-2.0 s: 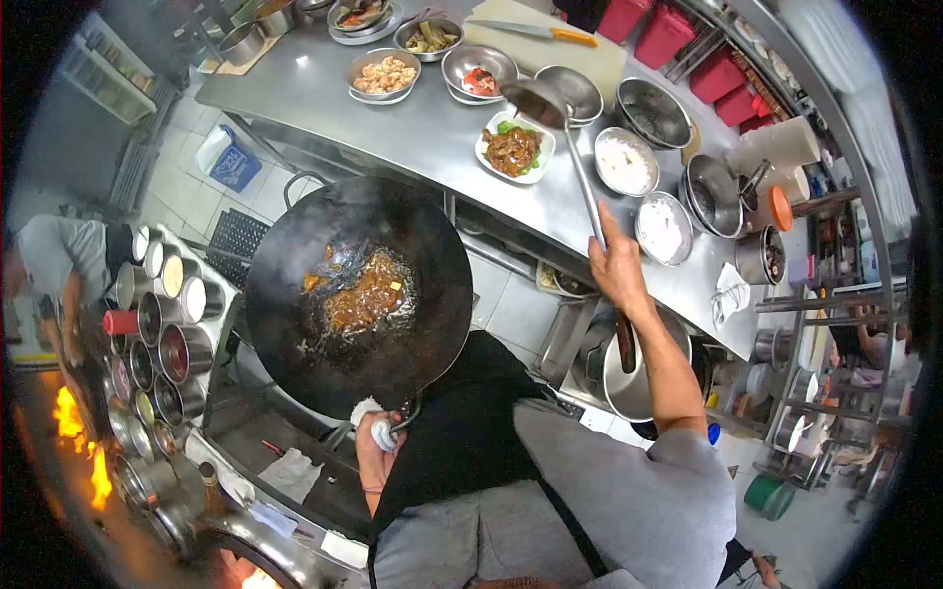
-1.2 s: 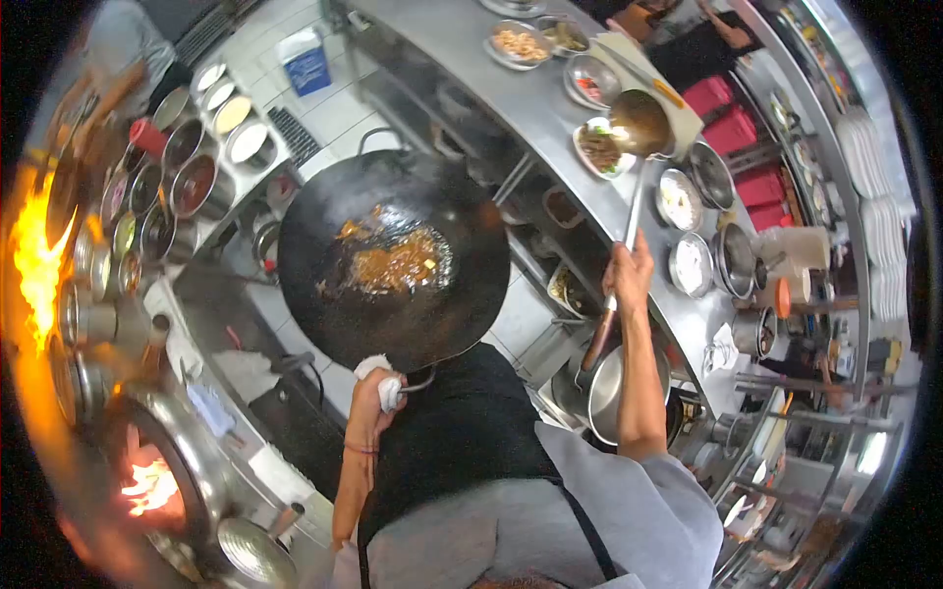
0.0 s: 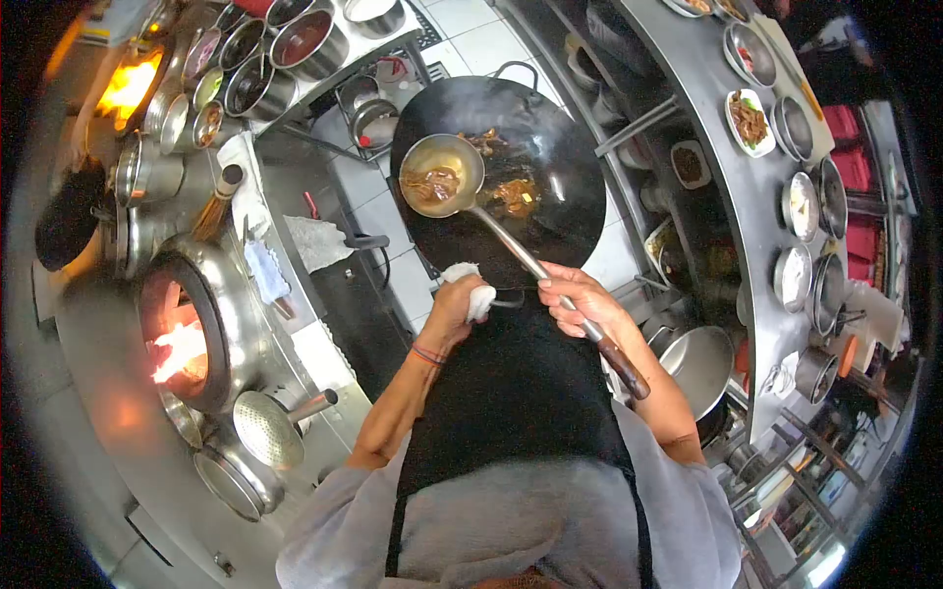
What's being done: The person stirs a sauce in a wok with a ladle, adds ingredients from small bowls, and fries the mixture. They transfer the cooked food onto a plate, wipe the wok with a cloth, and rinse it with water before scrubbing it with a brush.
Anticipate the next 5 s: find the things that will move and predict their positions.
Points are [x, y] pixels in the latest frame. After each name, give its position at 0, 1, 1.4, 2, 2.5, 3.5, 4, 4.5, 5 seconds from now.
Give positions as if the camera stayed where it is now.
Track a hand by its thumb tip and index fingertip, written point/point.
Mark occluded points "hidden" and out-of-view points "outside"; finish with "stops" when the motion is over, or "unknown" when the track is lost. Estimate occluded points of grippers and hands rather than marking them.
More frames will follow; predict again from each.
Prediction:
black wok: [498, 184] [482, 184] [481, 183] [471, 174] [477, 192] [494, 195] [478, 198] [479, 184] [494, 173]
steel ladle with dark wooden handle: [519, 253] [519, 252] [505, 243] [539, 261] [548, 225] [572, 219] [763, 203] stops
small white cloth: [470, 290] [462, 284] [457, 284] [456, 270] [459, 289] [470, 287] [469, 285] [479, 270] [496, 252]
left hand: [482, 279]/[484, 283] [474, 275]/[474, 281] [468, 276]/[466, 279] [463, 262]/[462, 266] [465, 280]/[467, 284] [465, 271]/[468, 279] [459, 275]/[462, 281] [463, 258]/[464, 266] [477, 243]/[477, 251]
right hand: [546, 284]/[527, 264] [539, 282]/[524, 264] [533, 280]/[513, 256] [549, 291]/[537, 268] [545, 237]/[541, 236] [582, 250]/[568, 234] [753, 212]/[756, 197] [749, 202]/[758, 195] [752, 210]/[767, 197]

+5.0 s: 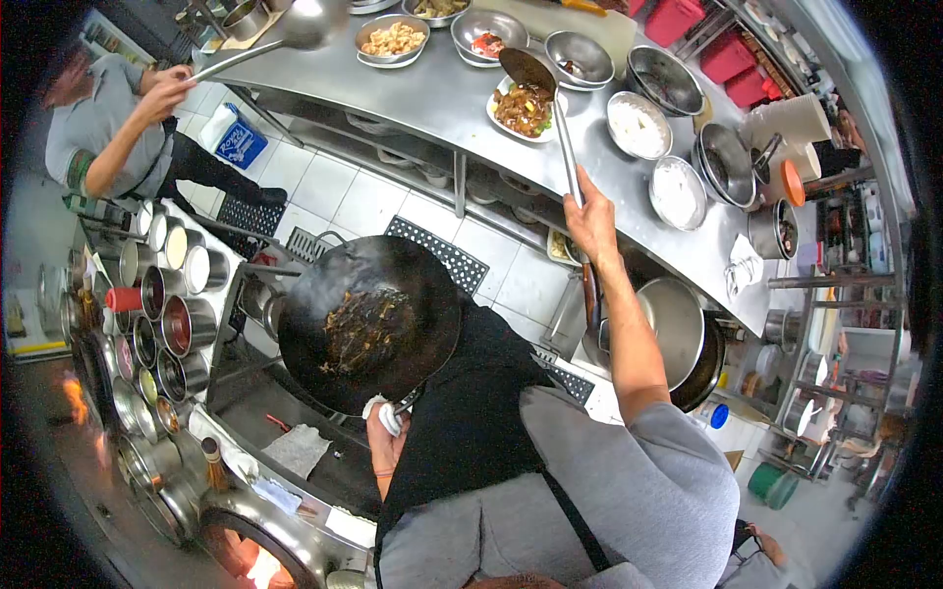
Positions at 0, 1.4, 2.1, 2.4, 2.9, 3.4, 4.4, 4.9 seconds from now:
black wok: [370, 324] [242, 519] [262, 568] stops
steel ladle with dark wooden handle: [573, 177] [246, 440] [239, 531] [230, 527] [245, 554] outside outside outside
small white cloth: [385, 415] [323, 554] [280, 555] [322, 553] [343, 525] stops
left hand: [382, 402]/[385, 408] [313, 552]/[316, 549] [275, 560]/[272, 553] [307, 549]/[319, 549] outside outside outside outside
right hand: [573, 198]/[582, 168] [307, 456]/[295, 445] [247, 527]/[251, 526] [233, 509]/[244, 509] [228, 522]/[234, 523] outside outside [231, 587]/outside

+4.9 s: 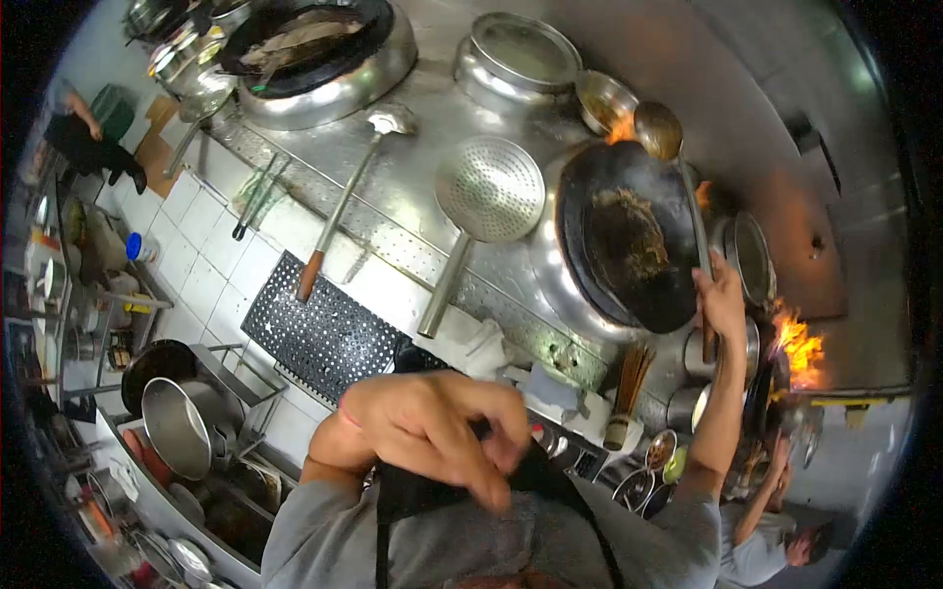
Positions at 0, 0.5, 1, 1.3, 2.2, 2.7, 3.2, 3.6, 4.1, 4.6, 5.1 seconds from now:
steel ladle with dark wooden handle: [698, 228] [573, 86] [699, 217] [673, 298] [618, 299] [632, 284] [612, 292] [574, 261] [566, 269] [595, 274] [638, 396]
bamboo wok brush: [628, 393] [628, 393] [628, 393] [628, 393] [665, 266] [665, 266] [641, 256] [682, 250] [666, 246] [689, 318] [712, 385]
left hand: [464, 492]/[503, 491] [282, 367]/[297, 385] [505, 342]/[520, 333] [661, 324]/[665, 347] [615, 337]/[624, 318] [627, 294]/[620, 297] [612, 284]/[598, 292] [517, 283]/[535, 261] [540, 293]/[550, 279] [570, 312]/[576, 295] [601, 420]/[619, 403]
right hand: [697, 274]/[705, 251] [587, 84]/[577, 87] [729, 222]/[704, 217] [694, 315]/[681, 314] [681, 297]/[678, 288] [680, 270]/[696, 268] [657, 291]/[655, 269] [687, 296]/[704, 268] [672, 301]/[688, 276] [664, 355]/[684, 348] [683, 413]/[685, 411]

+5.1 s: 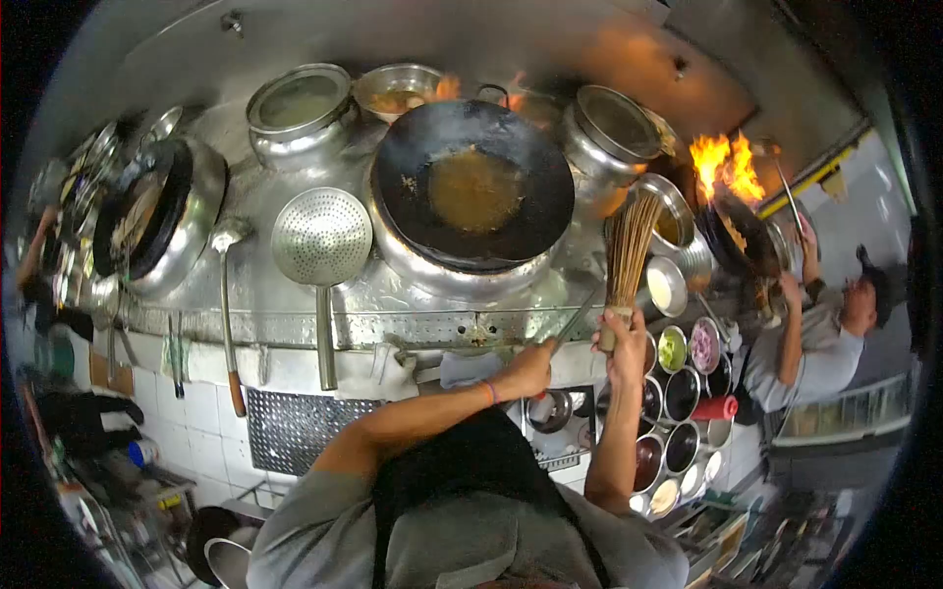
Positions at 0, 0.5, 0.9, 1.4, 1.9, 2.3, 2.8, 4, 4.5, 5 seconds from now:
steel ladle with dark wooden handle: [572, 321] [594, 348] stops
bamboo wok brush: [626, 265] [521, 207] [405, 195] [437, 182] [436, 177] [442, 176] [433, 178] [438, 175] [448, 190] [443, 176]
mesh strainer with green handle: [136, 218] [136, 218] [136, 218] [136, 224] [74, 181] [95, 171] [107, 190] [113, 201] [137, 220] [136, 215]
left hand: [544, 366]/[554, 339] [527, 298]/[517, 277] [483, 283]/[479, 263] [127, 297]/[127, 293] [83, 278]/[87, 278] [95, 275]/[97, 271] [112, 283]/[110, 284] [121, 287]/[122, 284] [133, 281]/[128, 280] [376, 289]/[384, 269]
right hand: [611, 312]/[616, 307] [567, 243]/[564, 220] [455, 215]/[461, 197] [474, 205]/[497, 194] [474, 206]/[494, 193] [476, 204]/[495, 195] [473, 205]/[485, 183] [474, 201]/[492, 192] [501, 219]/[506, 203] [463, 201]/[475, 187]

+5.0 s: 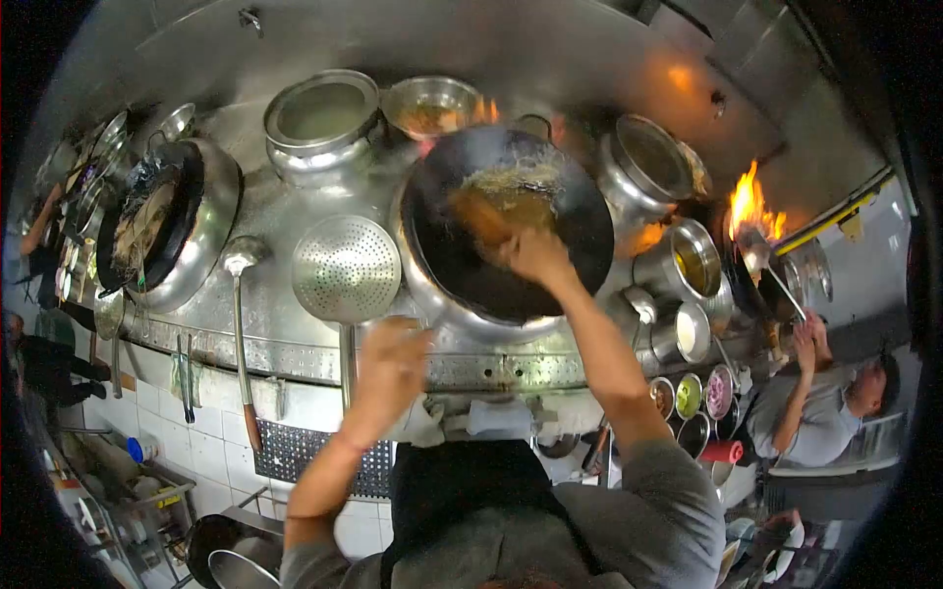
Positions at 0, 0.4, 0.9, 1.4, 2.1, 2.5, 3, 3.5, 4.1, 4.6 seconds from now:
black wok: [508, 222] [508, 222] [513, 220] [512, 224] [508, 225] [508, 225] [508, 225] [504, 227] [497, 240] [482, 204]
bamboo wok brush: [489, 225] [509, 195] [475, 241] [550, 215] [533, 280] [518, 215] [472, 247] [628, 340] [591, 363] [588, 360]
perforated steel skimmer: [346, 271] [346, 271] [346, 271] [346, 271] [346, 273] [326, 292] stops
left hand: [417, 353]/[427, 334] [456, 357]/[465, 335] [528, 321]/[519, 313] [526, 327]/[516, 324] [356, 393]/[336, 370] [342, 413]/[321, 390] [409, 375]/[405, 358] [533, 326]/[517, 318] [526, 345]/[505, 336] [513, 315]/[479, 332]
right hand: [504, 247]/[516, 231] [505, 236]/[513, 224] [503, 277]/[508, 260] [554, 240]/[558, 231] [563, 317]/[570, 293] [537, 251]/[544, 231] [503, 283]/[503, 247] [624, 370]/[640, 354] [581, 391]/[606, 374] [580, 392]/[601, 373]

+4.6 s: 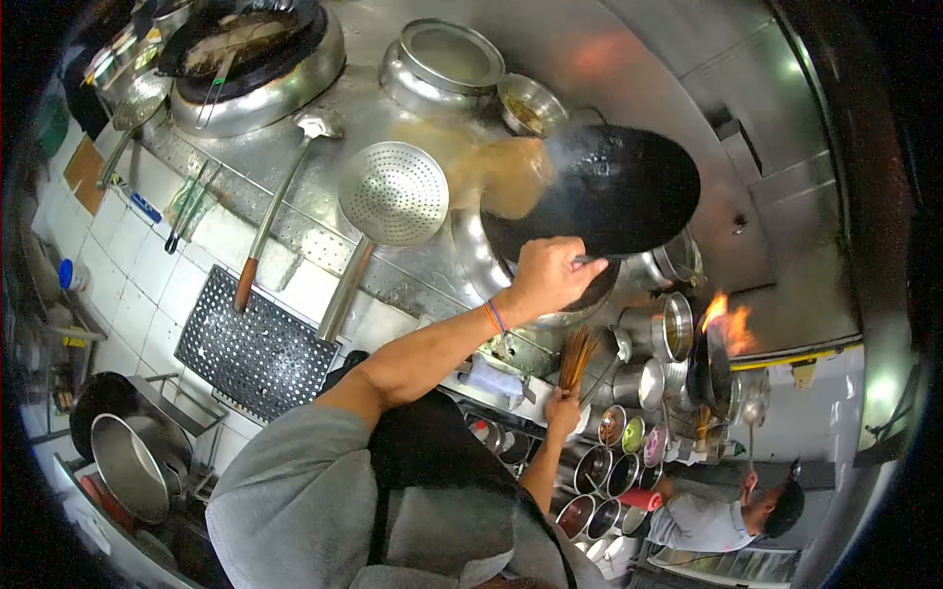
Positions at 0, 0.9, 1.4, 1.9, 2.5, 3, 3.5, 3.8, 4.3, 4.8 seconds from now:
black wok: [592, 193] [537, 200] [569, 225] [571, 225] [572, 222] [571, 223] [573, 223] [570, 223] [570, 222] [572, 242]
bamboo wok brush: [573, 365] [634, 356] [566, 213] [559, 206] [538, 210] [539, 214] [549, 229] [578, 233] [658, 294] [584, 381]
left hand: [605, 269]/[571, 272] [564, 303]/[549, 306] [562, 303]/[552, 302] [569, 307]/[555, 305] [571, 306]/[560, 306] [580, 310]/[561, 307] [581, 314]/[561, 308] [578, 314]/[560, 309] [577, 314]/[559, 308] [572, 314]/[555, 294]
right hand: [557, 389]/[578, 381] [634, 375]/[620, 376] [578, 255]/[581, 236] [557, 236]/[570, 226] [551, 250]/[551, 229] [564, 254]/[565, 235] [571, 262]/[570, 254] [576, 255]/[593, 248] [639, 318]/[658, 319] [567, 414]/[572, 418]

